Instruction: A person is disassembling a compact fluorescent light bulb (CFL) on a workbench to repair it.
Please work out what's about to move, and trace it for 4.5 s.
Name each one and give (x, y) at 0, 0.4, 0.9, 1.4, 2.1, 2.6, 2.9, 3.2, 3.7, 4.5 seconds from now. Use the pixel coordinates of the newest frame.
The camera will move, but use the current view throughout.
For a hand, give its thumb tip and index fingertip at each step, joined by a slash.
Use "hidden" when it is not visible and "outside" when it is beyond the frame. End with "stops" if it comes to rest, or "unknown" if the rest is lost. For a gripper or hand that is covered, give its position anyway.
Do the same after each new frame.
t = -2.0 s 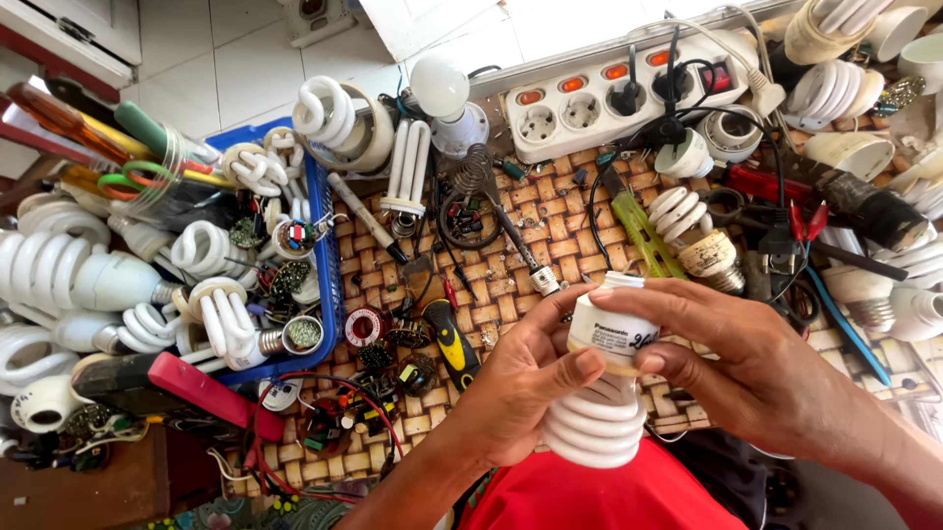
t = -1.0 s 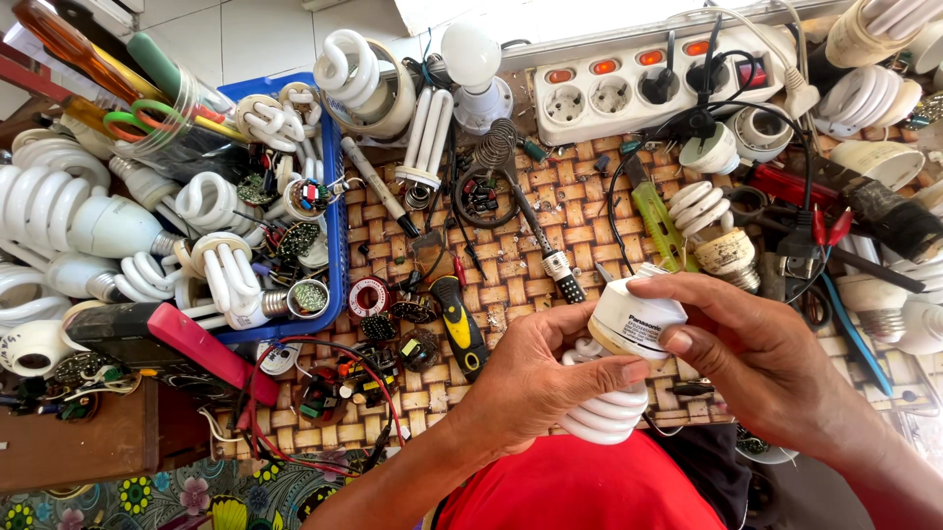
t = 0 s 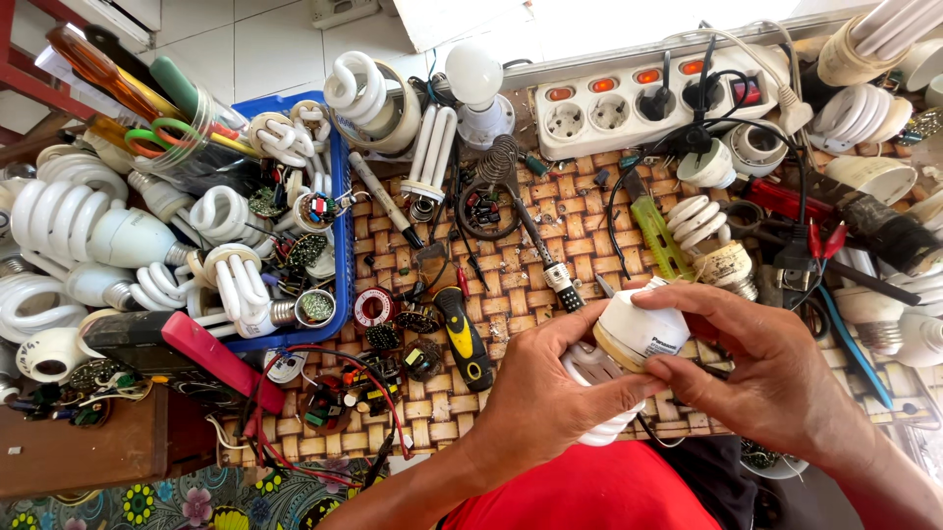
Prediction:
white spiral CFL bulb: (604, 395) (601, 384) (599, 359) (601, 353) (598, 353) (591, 345) (595, 343) (599, 354) (599, 369) (609, 373)
left hand: (663, 382)/(653, 315) (665, 382)/(649, 301) (672, 379)/(622, 289) (667, 359)/(611, 294) (660, 356)/(606, 292) (667, 365)/(632, 278) (675, 369)/(641, 278) (669, 360)/(658, 282) (655, 359)/(645, 293) (655, 361)/(649, 297)
right hand: (657, 366)/(644, 303) (670, 360)/(644, 302) (682, 377)/(696, 302) (650, 364)/(646, 278) (662, 359)/(640, 292) (665, 334)/(653, 311) (663, 336)/(653, 289) (657, 331)/(639, 292) (653, 335)/(692, 347) (640, 372)/(644, 296)

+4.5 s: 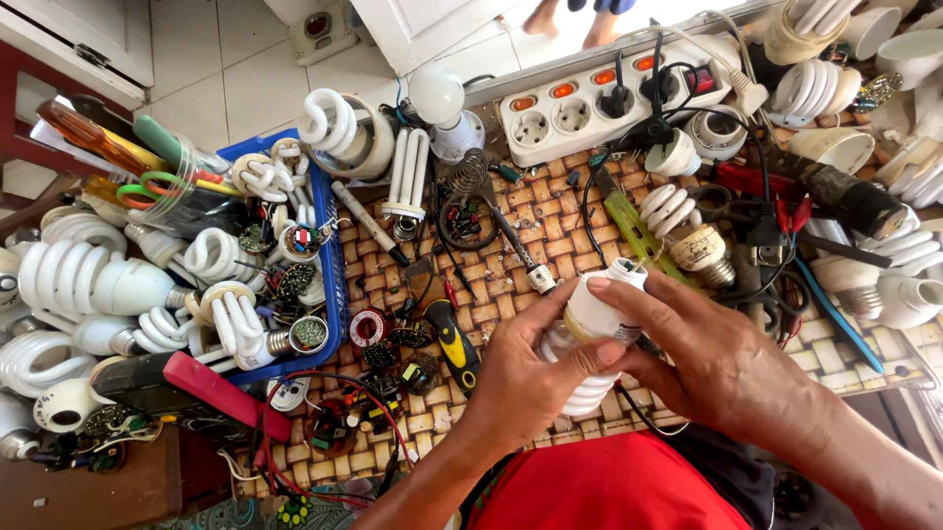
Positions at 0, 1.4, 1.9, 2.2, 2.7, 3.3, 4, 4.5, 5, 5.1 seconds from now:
white spiral CFL bulb: (582, 365) (614, 387) (613, 398) (619, 398) (625, 398) (636, 415) (633, 444) (632, 395) (653, 374) (650, 373)
white plastic bulb base housing: (606, 303) (626, 320) (624, 323) (628, 320) (625, 307) (625, 323) (621, 351) (621, 310) stops
left hand: (620, 347)/(613, 288) (647, 366)/(621, 282) (650, 371)/(645, 271) (653, 367)/(646, 264) (647, 364)/(639, 290) (638, 381)/(627, 314) (641, 393)/(655, 344) (634, 353)/(638, 288) (634, 354)/(628, 302) (634, 350)/(626, 296)
right hand: (614, 361)/(607, 287) (668, 345)/(621, 290) (656, 354)/(621, 288) (656, 347)/(618, 296) (659, 347)/(636, 263) (661, 365)/(631, 271) (665, 384)/(631, 302) (642, 363)/(620, 261) (632, 364)/(618, 263) (636, 355)/(619, 260)

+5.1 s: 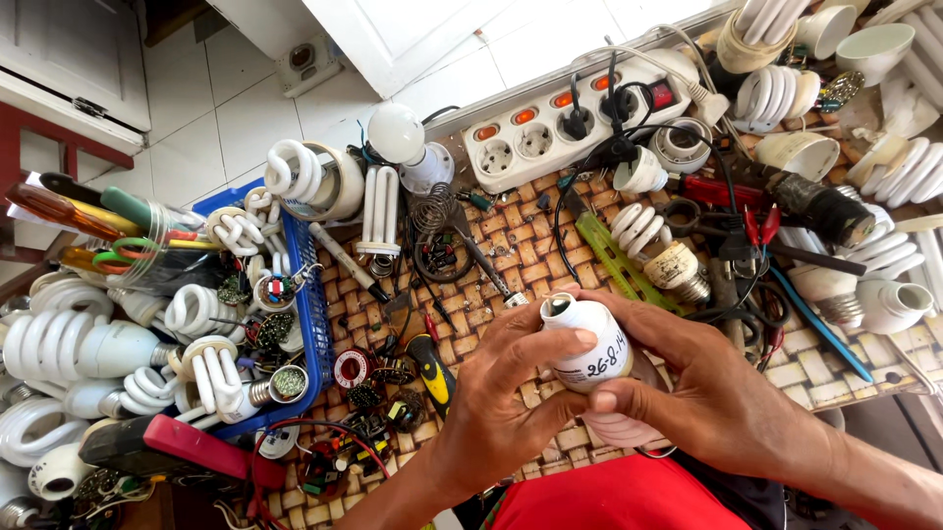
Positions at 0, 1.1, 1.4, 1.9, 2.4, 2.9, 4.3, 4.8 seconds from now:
white spiral CFL bulb: (614, 415) (572, 376) (566, 391) (554, 388) (549, 392) (554, 426) (577, 471) (566, 479)
white plastic bulb base housing: (585, 343) (566, 295) (568, 314) (585, 329) (586, 341) (579, 348) (595, 367) (586, 372)
left hand: (597, 392)/(581, 340) (561, 349)/(544, 273) (555, 360)/(556, 286) (587, 383)/(570, 311) (595, 399)/(584, 328) (566, 398)/(583, 348) (548, 379)/(602, 381) (539, 391)/(594, 378)
right hand: (601, 396)/(581, 295) (578, 342)/(581, 266) (591, 373)/(599, 284) (614, 358)/(599, 291) (615, 372)/(591, 308) (635, 353)/(595, 317) (581, 417)/(569, 331) (571, 452)/(557, 337)

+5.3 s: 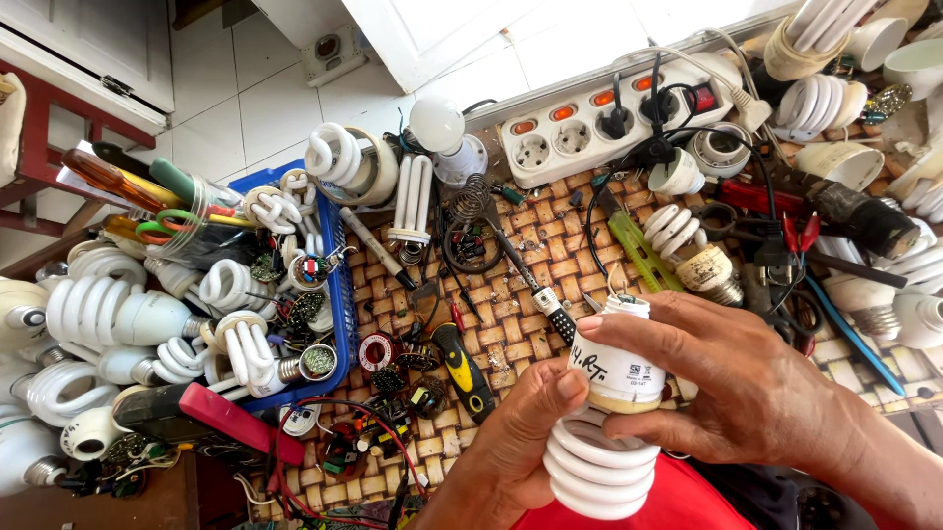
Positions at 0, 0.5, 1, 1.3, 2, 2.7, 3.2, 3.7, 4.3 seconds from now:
white spiral CFL bulb: (601, 462) (594, 470) (604, 485) (597, 487) (609, 454) (600, 447) (594, 445) (601, 446) (597, 409)
white plastic bulb base housing: (620, 358) (612, 370) (626, 388) (622, 391) (626, 357) (611, 356) (602, 360) (610, 360) (621, 332)
left hand: (580, 385)/(636, 374) (575, 393)/(627, 379) (587, 415)/(642, 399) (579, 413)/(639, 403) (601, 392)/(620, 338) (600, 396)/(603, 314) (608, 420)/(598, 324) (618, 413)/(606, 326) (621, 377)/(620, 316)
right hand: (613, 438)/(594, 325) (630, 449)/(601, 335) (638, 472)/(615, 357) (627, 473)/(607, 354) (627, 422)/(616, 321) (626, 428)/(601, 322) (633, 409)/(585, 335) (643, 411)/(602, 332) (636, 386)/(610, 311)

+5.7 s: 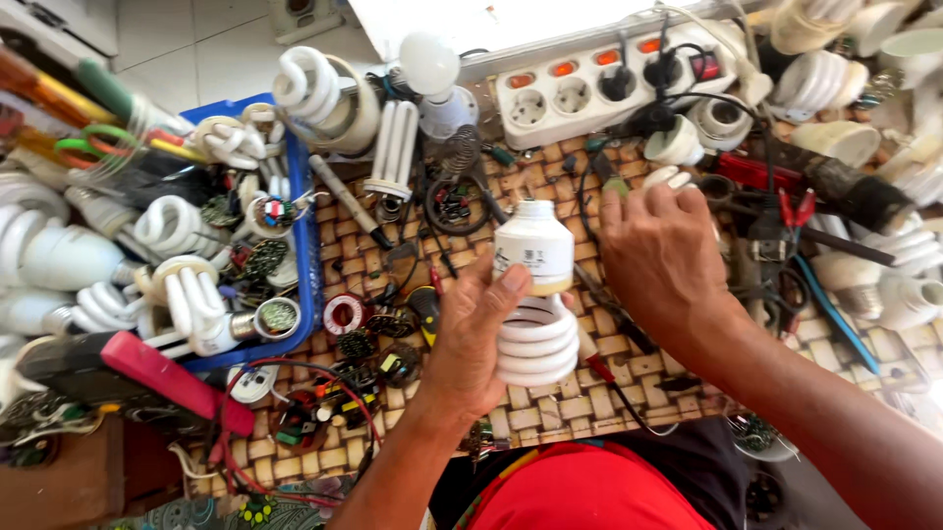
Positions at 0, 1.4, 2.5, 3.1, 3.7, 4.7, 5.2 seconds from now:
white spiral CFL bulb: (536, 336) (578, 365) (581, 333) (593, 361) (564, 380) (563, 368) (520, 324)
white plastic bulb base housing: (533, 247) (600, 285) (605, 256) stops
yellow-green utility knife: (614, 188) (678, 260) (701, 323) (686, 341) (690, 349) (630, 363) (584, 406)
left hand: (522, 275)/(541, 243) (618, 326)/(613, 273) (634, 385)/(583, 286) (624, 422)/(585, 292) (578, 376)/(565, 304) (526, 348)/(600, 380) (509, 341)/(541, 335)
right hand: (622, 213)/(615, 190) (613, 293)/(616, 250) (635, 336)/(614, 308) (657, 331)/(619, 301) (695, 312)/(639, 298) (615, 383)/(561, 323) (612, 440)/(580, 353)

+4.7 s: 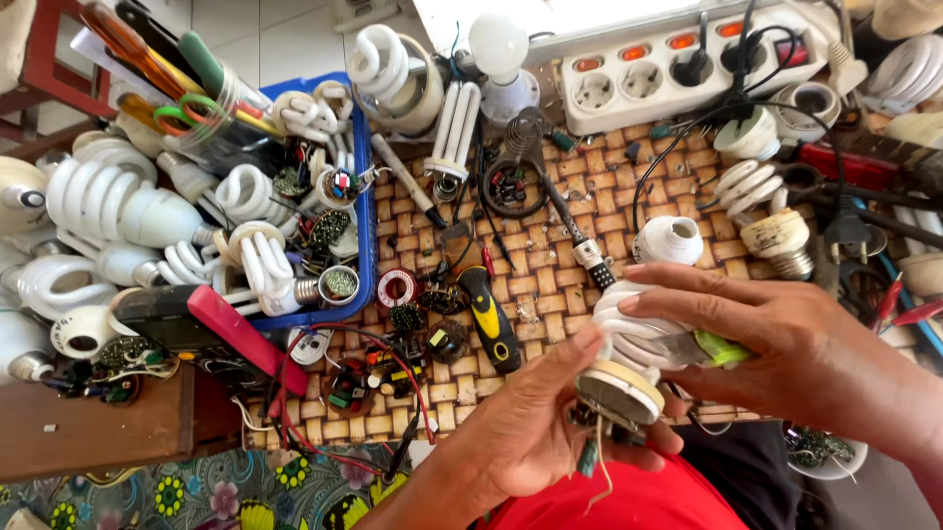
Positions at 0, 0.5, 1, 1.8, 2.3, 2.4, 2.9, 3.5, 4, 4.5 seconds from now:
white spiral CFL bulb: (629, 353) (587, 306) (571, 305) (586, 307) (593, 315) (595, 315) (592, 310) (604, 314) (604, 314) (595, 309)
yellow-green utility knife: (713, 349) (677, 395) (687, 399) (701, 400) (704, 404) (707, 405) (688, 402) (699, 407) (693, 402) (685, 396)
left hand: (595, 329)/(668, 368) (577, 321)/(608, 319) (575, 333)/(583, 288) (588, 339)/(592, 284) (581, 344)/(587, 284) (585, 344)/(593, 287) (584, 342)/(586, 285) (590, 343)/(603, 290) (592, 340)/(602, 290) (586, 333)/(597, 285)
right hand: (681, 374)/(630, 308) (681, 430)/(648, 340) (640, 423)/(627, 345) (647, 433)/(629, 349) (635, 435)/(617, 353) (633, 434)/(618, 353) (626, 434)/(618, 350) (632, 436)/(617, 354) (630, 433)/(618, 354) (618, 424)/(615, 348)

